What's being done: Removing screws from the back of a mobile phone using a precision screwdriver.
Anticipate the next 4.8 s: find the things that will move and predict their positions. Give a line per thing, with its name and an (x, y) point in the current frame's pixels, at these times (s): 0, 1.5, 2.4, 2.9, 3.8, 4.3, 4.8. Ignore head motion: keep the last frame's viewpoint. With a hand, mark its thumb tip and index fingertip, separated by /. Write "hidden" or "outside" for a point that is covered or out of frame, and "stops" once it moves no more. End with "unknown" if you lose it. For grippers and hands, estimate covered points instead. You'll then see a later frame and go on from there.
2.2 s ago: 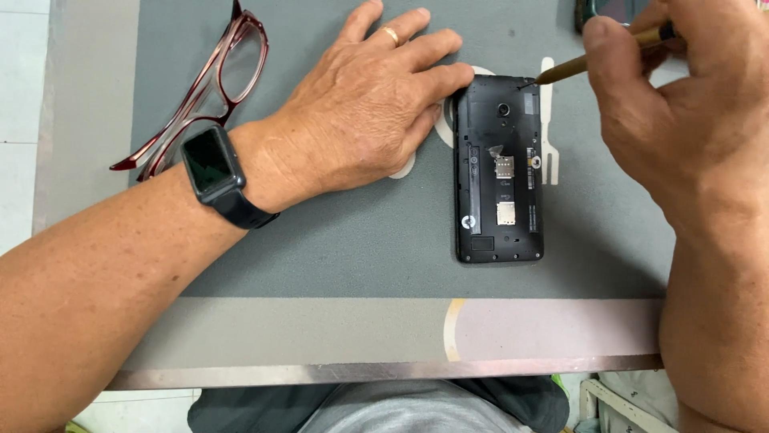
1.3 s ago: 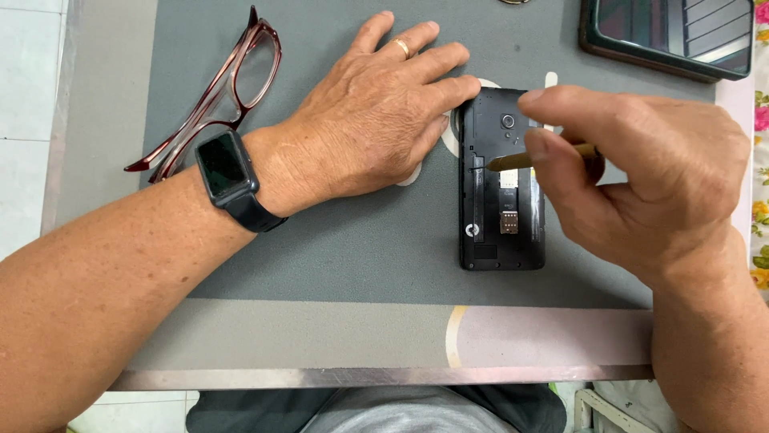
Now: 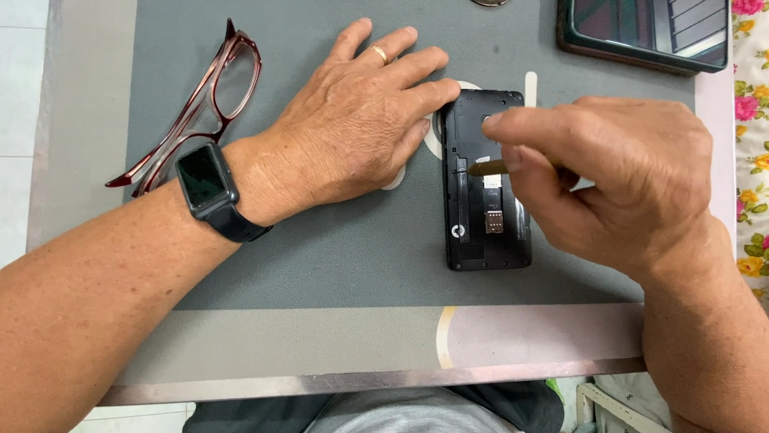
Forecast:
brass-colored precision screwdriver: (517, 165) (523, 157) (482, 170) (521, 163) (507, 170) (523, 166) (484, 171)
right hand: (529, 129)/(496, 131) (489, 149)/(479, 115) (514, 138)/(477, 129) (488, 148)/(487, 117) (513, 167)/(481, 130) (501, 150)/(494, 110) (512, 140)/(489, 137)

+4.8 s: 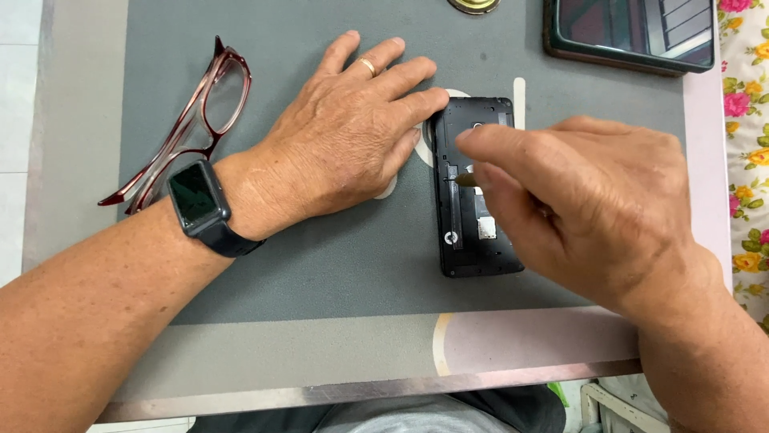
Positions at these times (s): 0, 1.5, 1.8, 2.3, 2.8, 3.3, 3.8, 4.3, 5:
brass-colored precision screwdriver: (471, 179) (468, 180) (468, 179) (470, 178) (472, 178) (513, 169) (513, 168) (512, 162) (479, 176)
left hand: (416, 132)/(441, 101) (431, 142)/(460, 110) (434, 141)/(460, 110) (426, 137)/(457, 117) (421, 130)/(444, 120) (417, 135)/(443, 125) (410, 125)/(397, 143) (419, 131)/(398, 127) (394, 123)/(455, 109)
right hand: (497, 148)/(475, 145) (526, 155)/(462, 151) (495, 149)/(467, 140) (509, 183)/(441, 178) (487, 157)/(476, 138) (499, 144)/(487, 132) (480, 152)/(479, 121) (517, 150)/(483, 105) (522, 160)/(464, 138)

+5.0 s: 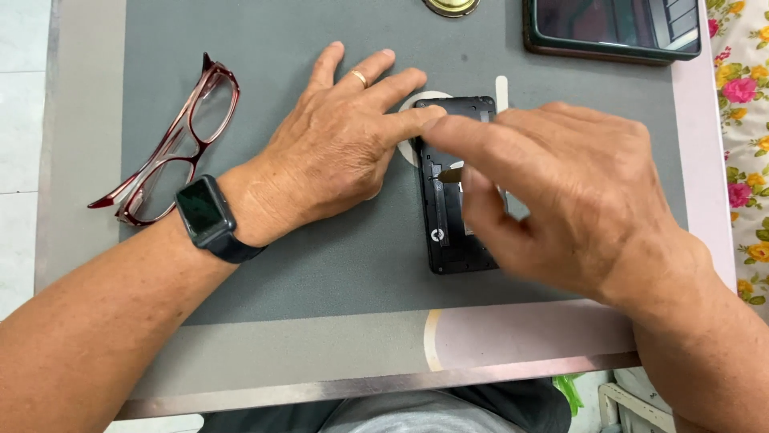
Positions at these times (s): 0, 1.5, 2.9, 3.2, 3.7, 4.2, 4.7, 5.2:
brass-colored precision screwdriver: (455, 176) (439, 177) (482, 156) (479, 161) (445, 176) (446, 176) (447, 176) hidden
right hand: (496, 158)/(438, 139) (464, 152)/(414, 128) (450, 150)/(437, 117) (447, 155)/(431, 120) (470, 153)/(417, 138) (486, 181)/(407, 171) (468, 160)/(436, 154) (442, 150)/(443, 129)

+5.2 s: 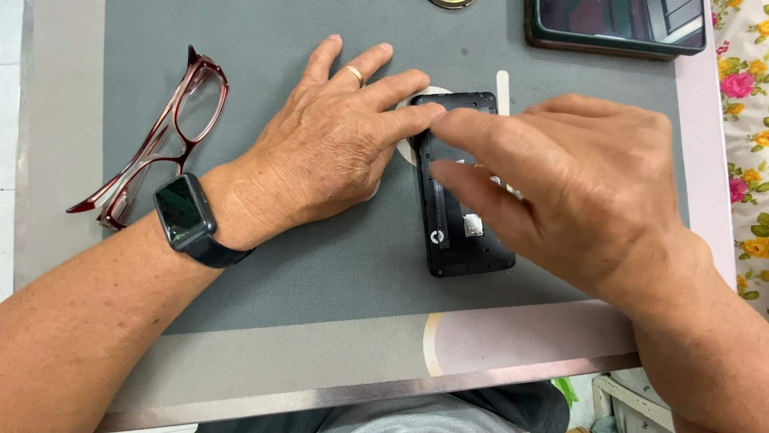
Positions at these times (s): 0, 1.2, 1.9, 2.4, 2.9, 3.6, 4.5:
left hand: (387, 129)/(437, 111) (383, 130)/(434, 113) (387, 130)/(437, 113) (391, 127)/(443, 107) (412, 134)/(445, 109) stops
right hand: (442, 149)/(443, 126) (462, 167)/(473, 137) (476, 145)/(465, 88) (458, 189)/(463, 87) (491, 162)/(452, 120) (491, 150)/(455, 119) (493, 142)/(471, 157)

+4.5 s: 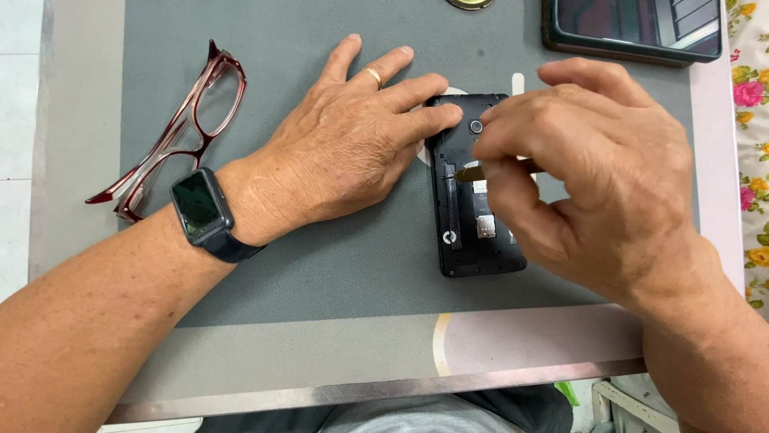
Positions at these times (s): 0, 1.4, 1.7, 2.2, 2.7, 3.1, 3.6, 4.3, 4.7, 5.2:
brass-colored precision screwdriver: (502, 168) (505, 166) (507, 166) (466, 177) (474, 173) (497, 168) (500, 164) (504, 160) (512, 159) (507, 165)
right hand: (511, 143)/(489, 157) (467, 143)/(482, 114) (471, 145)/(482, 123) (496, 141)/(476, 151) (509, 150)/(468, 130) (515, 162)/(461, 118) (512, 146)/(473, 114) (514, 127)/(483, 100) (489, 148)/(480, 108) (496, 151)/(479, 123)

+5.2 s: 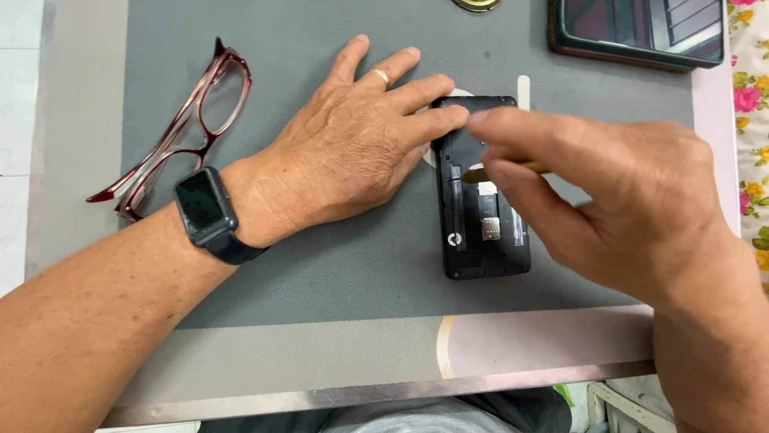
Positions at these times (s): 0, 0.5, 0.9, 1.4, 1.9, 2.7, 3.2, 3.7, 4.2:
brass-colored precision screwdriver: (514, 170) (518, 165) (512, 169) (519, 160) (510, 166) (490, 178) (491, 181) (485, 177) (475, 179)
left hand: (425, 140)/(459, 113) (424, 143)/(459, 117) (425, 139)/(462, 111) (424, 138)/(451, 99) (422, 141)/(469, 88) (428, 154)/(469, 119) (419, 164)/(462, 103) (419, 147)/(410, 120) (421, 155)/(469, 108)
right hand: (503, 155)/(486, 127) (495, 137)/(494, 113) (493, 159)/(473, 117) (507, 136)/(495, 106) (517, 156)/(494, 121) (513, 179)/(458, 150) (521, 182)/(465, 160) (525, 175)/(459, 144) (484, 155)/(484, 127)

